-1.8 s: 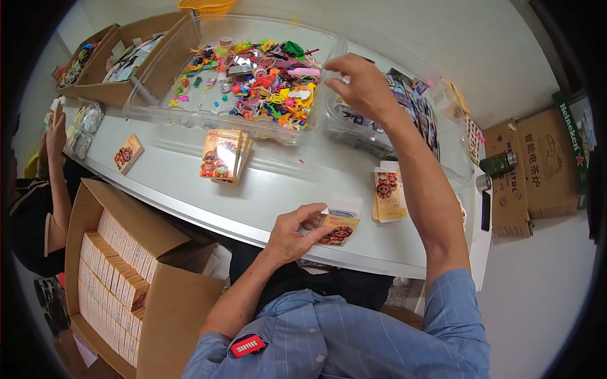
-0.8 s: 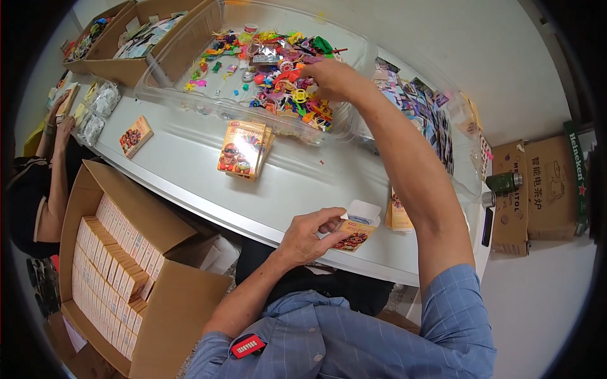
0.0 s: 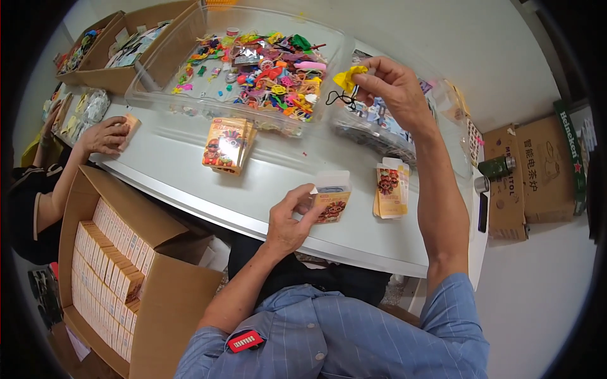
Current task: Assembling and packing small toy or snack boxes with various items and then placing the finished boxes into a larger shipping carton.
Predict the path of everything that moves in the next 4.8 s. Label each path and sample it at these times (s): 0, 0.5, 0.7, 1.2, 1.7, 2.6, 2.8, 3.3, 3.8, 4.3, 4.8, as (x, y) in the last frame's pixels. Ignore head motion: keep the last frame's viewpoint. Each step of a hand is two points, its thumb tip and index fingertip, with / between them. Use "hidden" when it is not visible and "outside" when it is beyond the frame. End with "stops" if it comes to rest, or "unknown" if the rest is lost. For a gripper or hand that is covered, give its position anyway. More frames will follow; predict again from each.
small orange printed box: (330, 204) (331, 206) (332, 208) (332, 213) (335, 212) (338, 212) (337, 214) (337, 214) (338, 215) stops
yellow plastic toy: (349, 79) (359, 89) (365, 115) (341, 180) (340, 197) (343, 202) (345, 201) (346, 203) (344, 204) (333, 207) (338, 209)
left hand: (321, 208)/(312, 187) (323, 208)/(312, 186) (323, 211)/(313, 189) (322, 217)/(315, 194) (324, 221)/(320, 199) (325, 220)/(319, 198) (325, 220)/(319, 198) (324, 220)/(319, 198) (325, 220)/(320, 198) (326, 221)/(320, 198) (325, 221)/(330, 201)
right hand: (359, 75)/(353, 75) (375, 86)/(367, 85) (381, 110)/(374, 114) (343, 197)/(346, 191) (356, 212)/(341, 200) (366, 202)/(363, 194) (365, 204)/(364, 196) (370, 205)/(379, 185) (366, 203)/(366, 199) (342, 218)/(344, 208) (374, 203)/(372, 190)

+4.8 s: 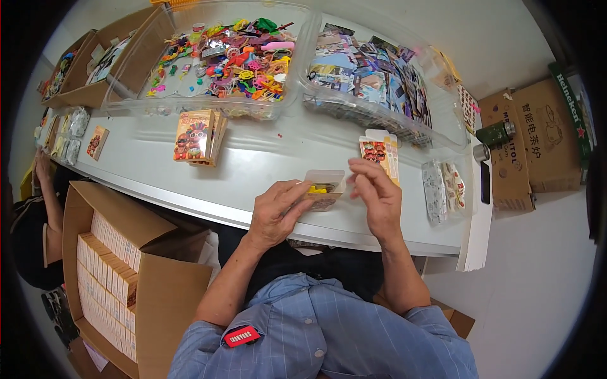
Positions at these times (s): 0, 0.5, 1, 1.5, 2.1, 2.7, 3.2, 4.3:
small orange printed box: (323, 196) (312, 208) (309, 212) (312, 203) (313, 215) stops
left hand: (307, 203)/(308, 182) (298, 199)/(286, 177) (303, 207)/(300, 193) (302, 197)/(298, 182) (305, 206)/(306, 193) (303, 212)/(310, 199) (309, 203)/(310, 194) (308, 205)/(313, 199)
right hand: (356, 179)/(353, 165) (328, 190)/(322, 184) (326, 187)/(320, 186) (326, 180)/(319, 175) (329, 202)/(326, 189) (326, 217)/(323, 203) (327, 209)/(324, 198) (329, 208)/(323, 197)

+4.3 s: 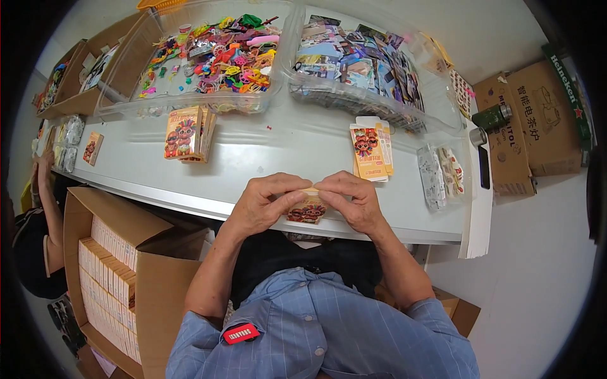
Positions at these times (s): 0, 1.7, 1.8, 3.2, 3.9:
small orange printed box: (306, 208) (230, 152) stops
small orange printed box: (368, 149) (366, 147) (367, 146) (317, 187) (317, 205)
left hand: (301, 195)/(306, 189) (312, 188)/(303, 170) (313, 188)/(306, 171) (307, 190)/(296, 164) (312, 204)/(308, 183)
right hand: (323, 198)/(316, 187) (356, 166)/(389, 140) (357, 165)/(390, 139) (330, 188)/(332, 171) (328, 193)/(330, 186)

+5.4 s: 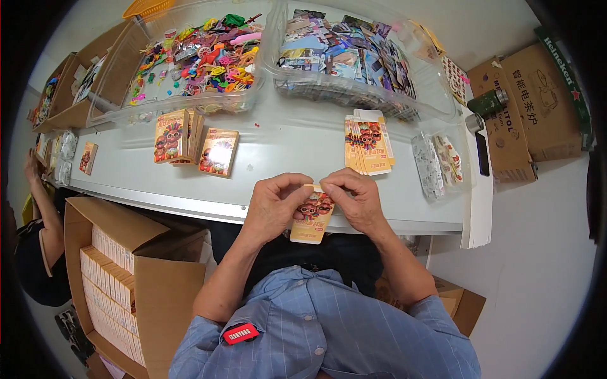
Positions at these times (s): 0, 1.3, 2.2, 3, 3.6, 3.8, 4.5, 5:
small orange printed box: (312, 212) (300, 202) stops
left hand: (310, 189)/(312, 184) (292, 175)/(297, 171) (288, 184)/(294, 173) (298, 199)/(282, 166) (298, 200)/(285, 166) (297, 200)/(286, 168) stops
right hand: (327, 190)/(324, 185) (317, 189)/(313, 179) (306, 181)/(303, 178) (304, 181)/(302, 178) (305, 181)/(302, 174) (301, 178)/(299, 172) (300, 186)/(292, 175) (302, 191)/(296, 175)

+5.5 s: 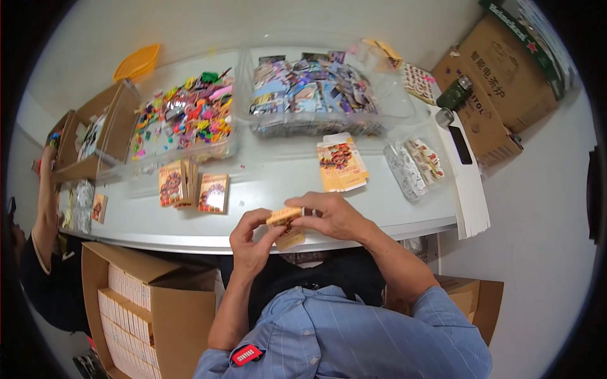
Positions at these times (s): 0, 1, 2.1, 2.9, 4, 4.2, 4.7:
small orange printed box: (288, 226) (285, 213) (300, 219) (291, 217) (299, 214) (301, 222) (303, 218)
dark photo card: hidden hidden (292, 194) (285, 205) (297, 206) (290, 212) (300, 208)
small colorful sticker: hidden hidden hidden (420, 152) (339, 177) hidden hidden
left hand: (278, 228)/(268, 212) (284, 225)/(269, 203) (298, 229)/(279, 201) (285, 228)/(268, 198) (298, 226)/(279, 196) stops
right hand: (298, 222)/(289, 204) (343, 87)/(351, 91) (308, 189)/(295, 181) (424, 151)/(422, 143) (353, 178)/(348, 172) (304, 210)/(301, 202) (357, 154)/(358, 146)

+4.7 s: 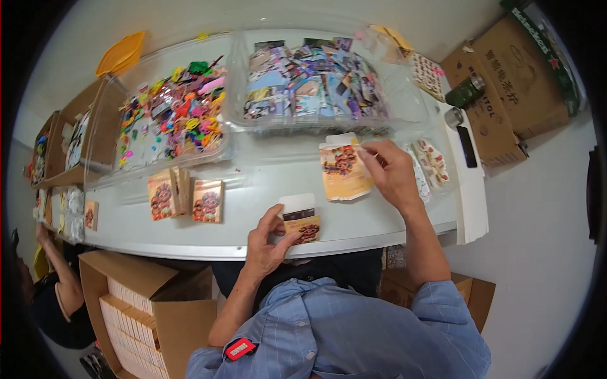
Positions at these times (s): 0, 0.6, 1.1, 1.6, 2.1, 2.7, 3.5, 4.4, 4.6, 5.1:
small silver packet: hidden hidden (409, 148) (419, 147) (307, 206) hidden hidden hidden hidden hidden
orange plastic toy: hidden hidden hidden hidden hidden hidden (224, 124) (287, 203) (299, 215) (282, 212)
right hand: (362, 160)/(363, 151) (408, 156)/(413, 153) (407, 150)/(409, 151) (426, 147)/(420, 151) (318, 206)/(314, 201) (214, 117)/(208, 108) (223, 123)/(220, 116) (301, 199)/(296, 195) (303, 201)/(297, 197) (297, 215)/(286, 205)

